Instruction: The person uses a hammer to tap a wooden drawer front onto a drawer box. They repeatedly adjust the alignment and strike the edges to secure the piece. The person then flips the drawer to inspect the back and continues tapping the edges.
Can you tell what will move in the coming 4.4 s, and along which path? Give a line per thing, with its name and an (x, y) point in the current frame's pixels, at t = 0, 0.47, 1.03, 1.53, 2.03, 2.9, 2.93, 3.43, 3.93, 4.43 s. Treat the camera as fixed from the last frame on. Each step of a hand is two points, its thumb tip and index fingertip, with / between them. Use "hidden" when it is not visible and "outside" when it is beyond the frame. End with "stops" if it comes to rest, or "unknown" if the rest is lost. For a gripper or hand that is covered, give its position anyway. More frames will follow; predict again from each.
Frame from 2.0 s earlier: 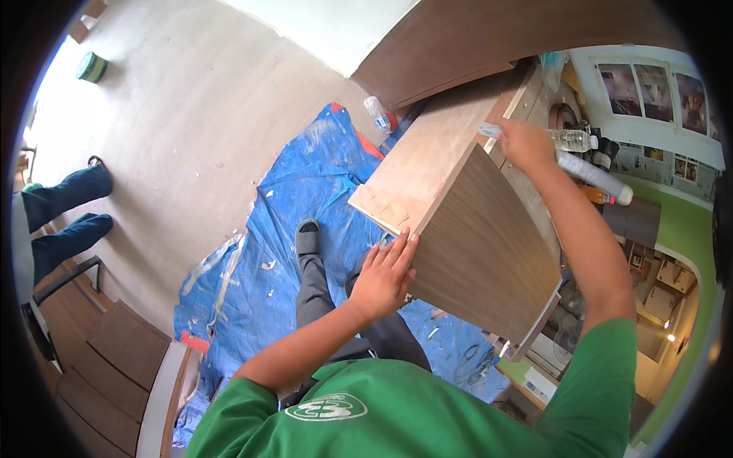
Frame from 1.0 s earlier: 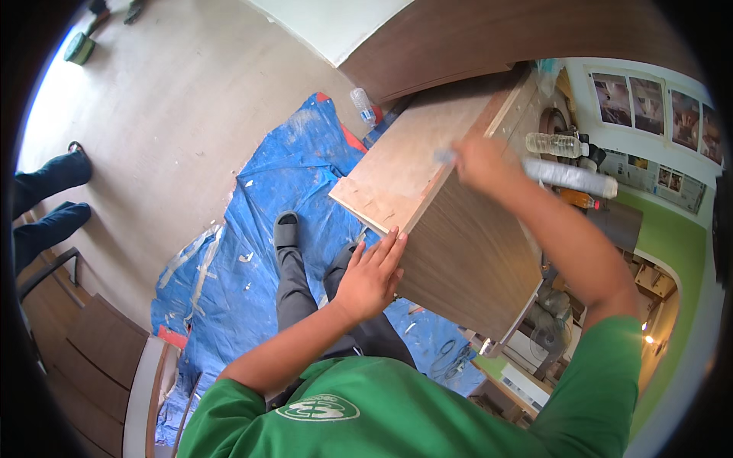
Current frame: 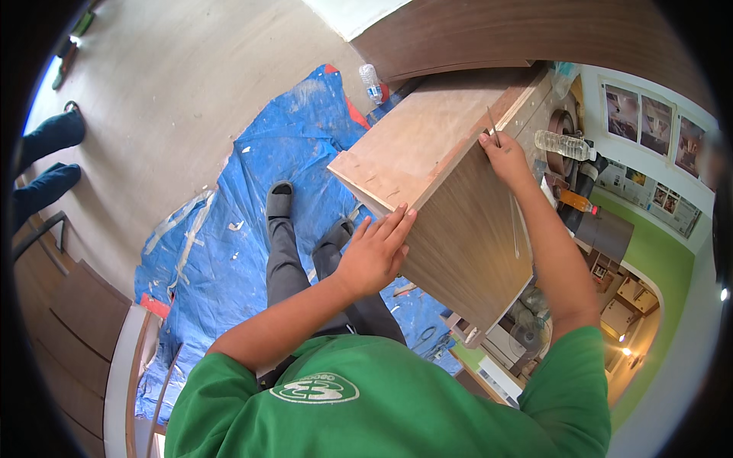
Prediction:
long steel ruler: (510, 183) (520, 210) (530, 233) (523, 225) (499, 180) (501, 123) (503, 123) (493, 231) (542, 262) (515, 298)
left hand: (402, 249)/(412, 210) (417, 238)/(425, 197) (489, 142)/(488, 126) (461, 117)/(459, 113) (412, 177)/(412, 169) (268, 267)/(263, 264) (264, 273)/(259, 271) (308, 271)/(301, 274) (452, 307)/(432, 281) (458, 346)/(431, 338)
right hand: (478, 143)/(485, 151) (497, 149)/(494, 150) (541, 172)/(524, 176) (513, 170)/(509, 174) (471, 120)/(472, 124) (490, 123)/(489, 119) (490, 121)/(491, 117) (477, 166)/(475, 184) (607, 222)/(590, 228) (588, 239)/(570, 245)

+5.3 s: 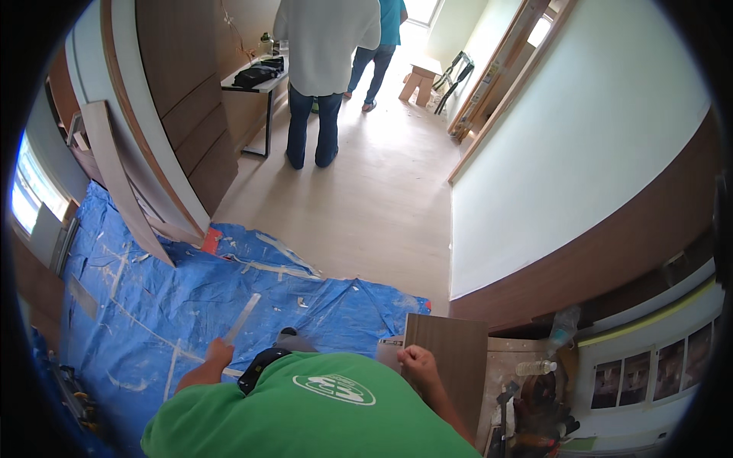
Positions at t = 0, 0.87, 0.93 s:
long steel ruler: (231, 334) (220, 301) (218, 308)
left hand: (233, 348)/(223, 344) (219, 313)/(212, 311) (216, 318)/(209, 318)
right hand: (398, 351)/(401, 362) (351, 406)/(355, 406) (345, 409)/(349, 410)

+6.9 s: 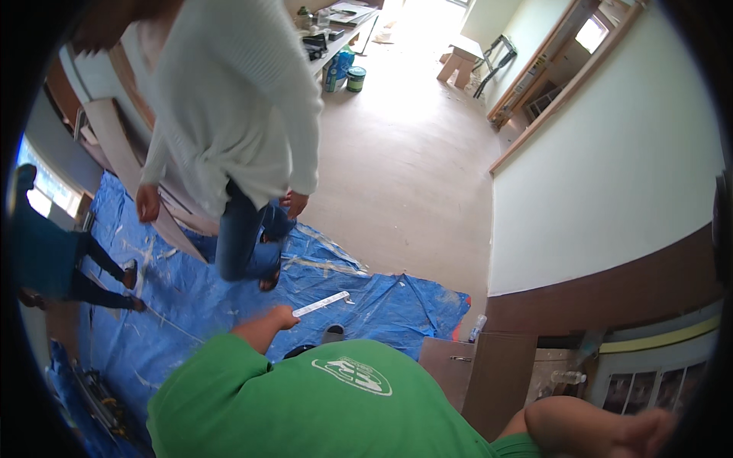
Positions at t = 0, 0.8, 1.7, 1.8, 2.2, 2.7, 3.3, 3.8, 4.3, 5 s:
long steel ruler: (300, 311) (359, 295) (521, 354) (528, 367) (525, 365) (529, 363) (523, 370) (517, 375) (495, 370) (459, 360)
left hand: (300, 322)/(290, 316) (341, 312)/(332, 312) (457, 347)/(453, 339) (467, 347)/(469, 335) (480, 347)/(485, 332) (470, 359)/(463, 356) (468, 365)/(463, 363) (475, 344)/(476, 338) (426, 338)/(421, 335) (424, 325)/(418, 326)
right hand: outside (399, 423)/(397, 421) (524, 344)/(530, 336) (531, 354)/(533, 347) (526, 355)/(525, 353) (523, 350)/(523, 354) (483, 363)/(485, 365) (518, 361)/(518, 364) (484, 353)/(486, 344) (463, 365)/(459, 350)

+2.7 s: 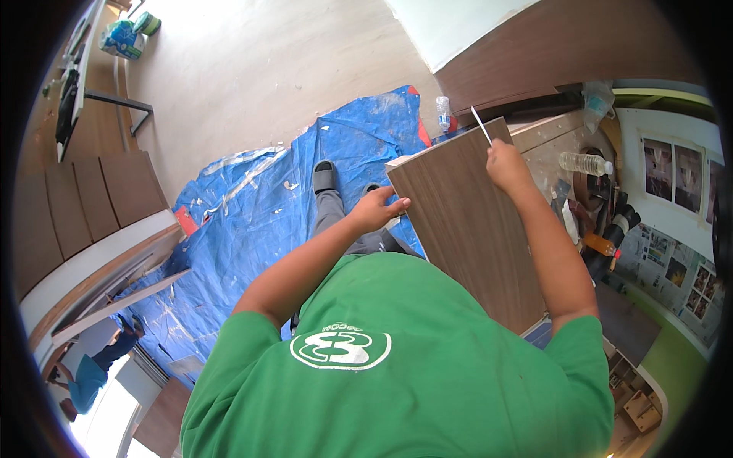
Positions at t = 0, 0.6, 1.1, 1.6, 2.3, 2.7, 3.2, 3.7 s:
long steel ruler: (502, 164) (497, 178) (493, 191) (449, 202) (381, 221) (442, 190) (540, 169) (477, 305)
brown wood-grain front panel: (470, 229) (480, 209) (463, 216) (476, 212) (476, 212) (476, 212) (483, 231) (474, 241)
left hand: (407, 201)/(402, 194) (412, 207)/(409, 201) (398, 179)/(398, 166) (333, 210)/(330, 207) (324, 195)/(323, 197) (384, 190)/(385, 187) (426, 216)/(442, 194) (488, 134)/(494, 108)
right hand: (481, 149)/(487, 152) (426, 200)/(431, 200) (482, 169)/(486, 172) (410, 194)/(408, 174) (392, 225)/(374, 206) (420, 185)/(412, 167) (523, 152)/(534, 129) (480, 286)/(486, 276)

